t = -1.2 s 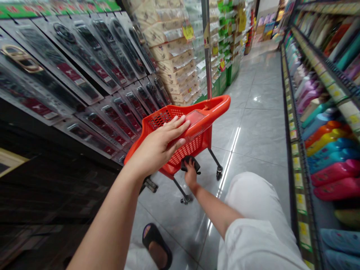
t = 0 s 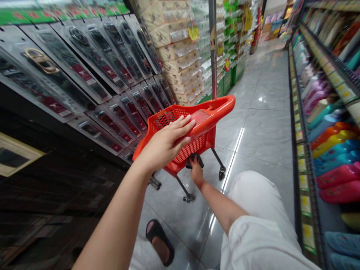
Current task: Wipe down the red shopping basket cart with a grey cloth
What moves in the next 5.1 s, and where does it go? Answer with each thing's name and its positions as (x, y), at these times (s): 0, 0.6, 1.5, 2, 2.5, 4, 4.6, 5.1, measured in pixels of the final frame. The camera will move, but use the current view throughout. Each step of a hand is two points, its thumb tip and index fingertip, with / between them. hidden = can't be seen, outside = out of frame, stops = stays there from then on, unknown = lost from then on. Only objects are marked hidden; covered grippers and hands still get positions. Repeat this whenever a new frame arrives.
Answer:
red shopping basket cart: (183, 141) (182, 140) (178, 139) (181, 136) (176, 137) (167, 142) (169, 143) (172, 141)
grey cloth with yellow lining: (195, 160) (180, 173) (189, 154) (197, 140) (228, 117) (182, 143) (214, 122) (231, 107)
left hand: (195, 140)/(200, 123) (196, 138)/(201, 120) (191, 134)/(197, 122) (195, 131)/(199, 119) (185, 134)/(190, 122) (167, 125)/(182, 123) (174, 129)/(184, 120) (172, 128)/(182, 120)
right hand: (191, 169)/(188, 159) (180, 180)/(175, 171) unknown

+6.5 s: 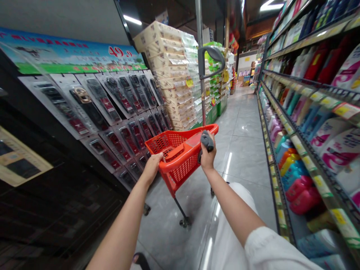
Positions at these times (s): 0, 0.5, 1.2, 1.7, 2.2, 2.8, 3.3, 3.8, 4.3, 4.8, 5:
red shopping basket cart: (176, 155) (175, 156) (173, 157) (171, 158) (173, 159) (174, 155) (175, 152) (176, 153) (174, 152) (171, 151) (170, 150)
grey cloth with yellow lining: (206, 142) (212, 139) (201, 157) (206, 151) (208, 156) (217, 144) (191, 163) (191, 172) (189, 174) (187, 176) (185, 173)
right hand: (202, 145)/(204, 135) (208, 140)/(210, 132) (196, 158)/(194, 150) (202, 153)/(202, 147) (204, 155)/(205, 147) (212, 146)/(214, 137) (185, 170)/(177, 162) (190, 178)/(195, 165) (186, 181)/(191, 165) (184, 181)/(189, 164) (181, 180)/(188, 163)

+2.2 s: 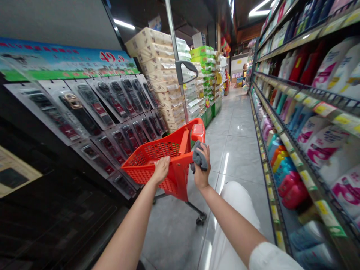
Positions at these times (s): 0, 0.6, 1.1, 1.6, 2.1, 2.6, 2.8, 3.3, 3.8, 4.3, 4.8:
red shopping basket cart: (166, 161) (166, 158) (167, 155) (168, 156) (166, 155) (162, 154) (162, 153) (164, 155) (164, 158) (165, 159) (163, 162)
grey cloth with yellow lining: (199, 157) (207, 145) (184, 165) (185, 174) (183, 176) (181, 177) (179, 175) (183, 182) (184, 190) (184, 198) (186, 179)
right hand: (196, 157)/(196, 148) (203, 147)/(205, 138) (179, 172)/(171, 165) (183, 179)/(188, 166) (180, 183)/(185, 166) (178, 183)/(183, 166) (175, 183)/(182, 165) (179, 185)/(183, 169) unknown

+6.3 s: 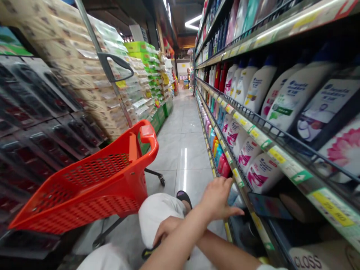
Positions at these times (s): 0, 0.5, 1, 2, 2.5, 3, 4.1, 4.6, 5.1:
smartphone: (269, 205) (271, 207) (207, 183) (195, 182) (204, 182) (251, 204) (268, 209) stops
left hand: (244, 214)/(233, 181) (270, 227)/(253, 203) (206, 198)/(198, 186) (190, 196)/(187, 176) (199, 198)/(196, 175) (245, 225)/(242, 194) (251, 224)/(256, 195) (252, 221)/(259, 199) (189, 197)/(192, 187)

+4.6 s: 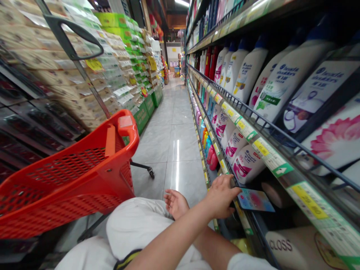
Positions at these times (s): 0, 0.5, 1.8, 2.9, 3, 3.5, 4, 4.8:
red shopping basket cart: (73, 178) (73, 178) (70, 187) (91, 186) (91, 186) (83, 189) (77, 194) (61, 215)
grey cloth with yellow lining: (127, 261) (127, 261) (126, 138) (110, 166) (128, 147) (128, 162) (149, 154) (118, 166)
left hand: (234, 212)/(241, 191) (171, 195)/(175, 183) (78, 184)/(87, 183) (108, 183)/(101, 197) (108, 183)/(99, 198) (109, 183)/(100, 200) (113, 182)/(113, 198) (104, 180)/(118, 190)

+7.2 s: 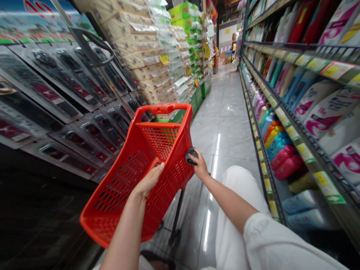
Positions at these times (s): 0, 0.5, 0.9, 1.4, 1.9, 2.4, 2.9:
red shopping basket cart: (145, 173) (146, 172) (147, 171) (148, 168) (148, 168) (151, 165) (152, 163)
grey cloth with yellow lining: (191, 156) (190, 157) (189, 158) (186, 159) (197, 166) (194, 166) (189, 162)

